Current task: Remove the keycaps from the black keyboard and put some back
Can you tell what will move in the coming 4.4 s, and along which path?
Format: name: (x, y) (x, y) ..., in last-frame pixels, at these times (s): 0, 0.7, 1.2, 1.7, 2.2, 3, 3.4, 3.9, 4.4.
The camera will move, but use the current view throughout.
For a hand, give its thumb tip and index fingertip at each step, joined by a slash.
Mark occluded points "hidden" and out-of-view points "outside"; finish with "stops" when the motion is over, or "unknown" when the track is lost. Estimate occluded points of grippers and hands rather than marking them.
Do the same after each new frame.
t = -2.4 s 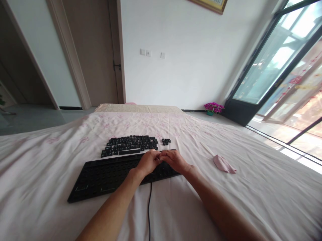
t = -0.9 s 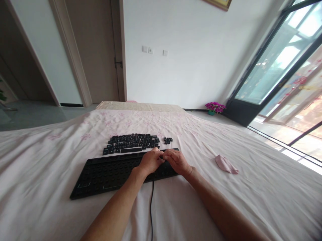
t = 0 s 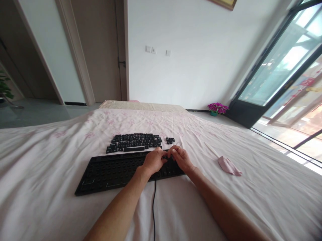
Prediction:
wire keycap puller: (169, 153) (171, 155) (168, 152) (182, 141) (181, 141) (181, 147) (171, 160) stops
black keycap: hidden (169, 157) (163, 154) (176, 143) stops
left hand: (166, 161)/(168, 158) (169, 158)/(169, 154) (166, 156)/(166, 145) (165, 157)/(167, 146) (165, 156)/(168, 149) (148, 155)/(152, 152) (161, 164)/(165, 163) (162, 167)/(167, 167) (164, 167)/(167, 167)
right hand: (172, 149)/(170, 155) (177, 151)/(172, 155) (168, 154)/(168, 155) (178, 143)/(177, 144) (177, 141)/(176, 141) (176, 147)/(172, 155) (170, 159)/(168, 164) (168, 161)/(166, 166) (168, 160)/(167, 166)

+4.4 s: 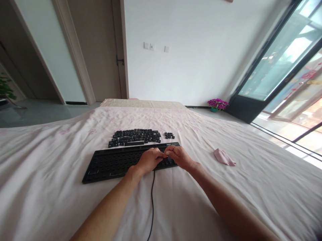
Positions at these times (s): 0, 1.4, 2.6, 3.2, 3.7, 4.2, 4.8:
wire keycap puller: (168, 153) (166, 149) (177, 137) (180, 145) (176, 138) (175, 138) (177, 133)
black keycap: hidden (161, 150) (171, 140) stops
left hand: (162, 158)/(165, 159) (163, 151)/(162, 144) (153, 147)/(157, 146) (124, 148)/(124, 149) stops
right hand: (165, 152)/(165, 157) (163, 151)/(164, 152) (175, 138)/(175, 139) (178, 144)/(178, 147) (172, 141)/(173, 140) (171, 138)/(172, 139) (176, 130)/(172, 137)

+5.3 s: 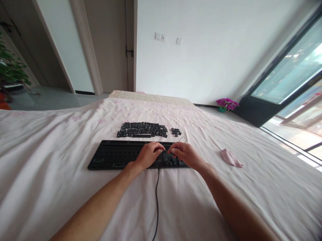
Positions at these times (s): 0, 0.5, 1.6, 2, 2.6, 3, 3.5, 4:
wire keycap puller: (179, 143) (170, 156) (179, 153) (191, 144) (169, 151) (169, 147) (168, 150) (182, 135)
black keycap: hidden hidden hidden (178, 154) (166, 151) (164, 150) (164, 150) (177, 136)
left hand: (160, 149)/(164, 150) (161, 154)/(165, 154) (168, 164)/(168, 161) (166, 156)/(167, 153) (167, 152)/(165, 148) (165, 147)/(165, 144) (167, 150)/(165, 146) (165, 150)/(166, 146)
right hand: (171, 149)/(169, 153) (169, 155)/(167, 162) (177, 150)/(172, 159) (185, 144)/(178, 147) (167, 152)/(165, 152) (167, 151)/(163, 148) (167, 154)/(165, 152) (179, 137)/(177, 136)

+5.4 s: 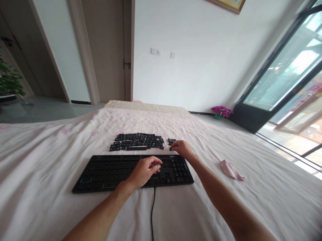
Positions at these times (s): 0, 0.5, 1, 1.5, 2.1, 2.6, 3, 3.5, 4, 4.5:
wire keycap puller: (177, 146) (181, 145) (171, 170) (170, 174) (183, 163) (169, 159) (167, 160) (181, 146) (181, 145) (188, 154)
black keycap: hidden hidden hidden hidden (172, 175) (165, 167) (165, 161) (175, 148) stops
left hand: (160, 165)/(162, 164) (161, 167)/(163, 166) (163, 172)/(168, 172) (166, 180)/(166, 179) (170, 175)/(170, 175) (165, 170)/(164, 155) (163, 169)/(161, 150) (162, 169)/(165, 157) (162, 169)/(166, 161) (164, 171)/(169, 166)
right hand: (173, 149)/(171, 147) (179, 139)/(172, 148) (170, 170)/(170, 172) (166, 177)/(165, 180) (179, 162)/(172, 172) (170, 161)/(165, 160) (167, 160)/(168, 160) (177, 148)/(176, 148) (178, 144)/(178, 147) (181, 152)/(177, 161)

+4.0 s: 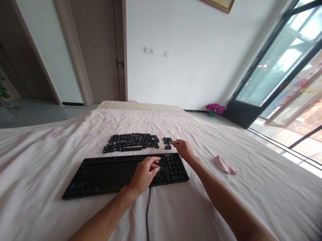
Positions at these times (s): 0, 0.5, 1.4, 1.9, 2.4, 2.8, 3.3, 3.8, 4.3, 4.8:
wire keycap puller: (176, 143) (182, 152) (169, 172) (166, 176) (167, 174) (170, 168) (180, 156) (170, 158) (172, 151) (179, 145)
black keycap: hidden hidden hidden hidden hidden hidden hidden (167, 162) (168, 154) (174, 147)
left hand: (157, 168)/(161, 159) (159, 170)/(163, 165) (158, 172)/(165, 169) (160, 174)/(165, 173) (164, 180)/(166, 177) (172, 177)/(168, 178) (171, 176)/(171, 175) (166, 168)/(165, 158) (163, 163)/(161, 152) (162, 164)/(164, 158)
right hand: (173, 142)/(173, 146) (175, 150)/(172, 159) (167, 170)/(166, 177) (162, 187)/(161, 188) (167, 187)/(166, 188) (168, 166)/(169, 179) (175, 153)/(173, 169) (173, 155)/(166, 155) (170, 153)/(168, 153) (175, 146)/(174, 146)

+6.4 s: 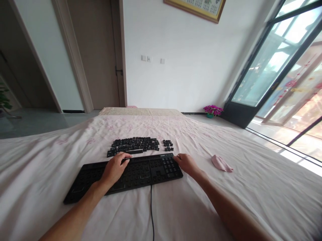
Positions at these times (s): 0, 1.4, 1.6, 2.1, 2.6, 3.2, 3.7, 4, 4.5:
wire keycap puller: (179, 157) (166, 153) (165, 153) (166, 152) (166, 152) (163, 150) (179, 139) stops
black keycap: hidden hidden hidden hidden hidden (160, 152) (175, 140) stops
left hand: (128, 160)/(132, 158) (161, 159)/(163, 157) (162, 159)/(163, 158) (163, 160)/(164, 158) (162, 158)/(164, 154) (161, 153)/(158, 144) (159, 156)/(162, 148) (159, 155)/(162, 149) (160, 156)/(163, 151)
right hand: (175, 156)/(178, 163) (165, 151)/(164, 156) (164, 152)/(164, 157) (166, 150)/(164, 155) (168, 151)/(164, 154) (161, 151)/(161, 152) (178, 139)/(177, 140) (177, 139)/(176, 139) (177, 136)/(173, 141)

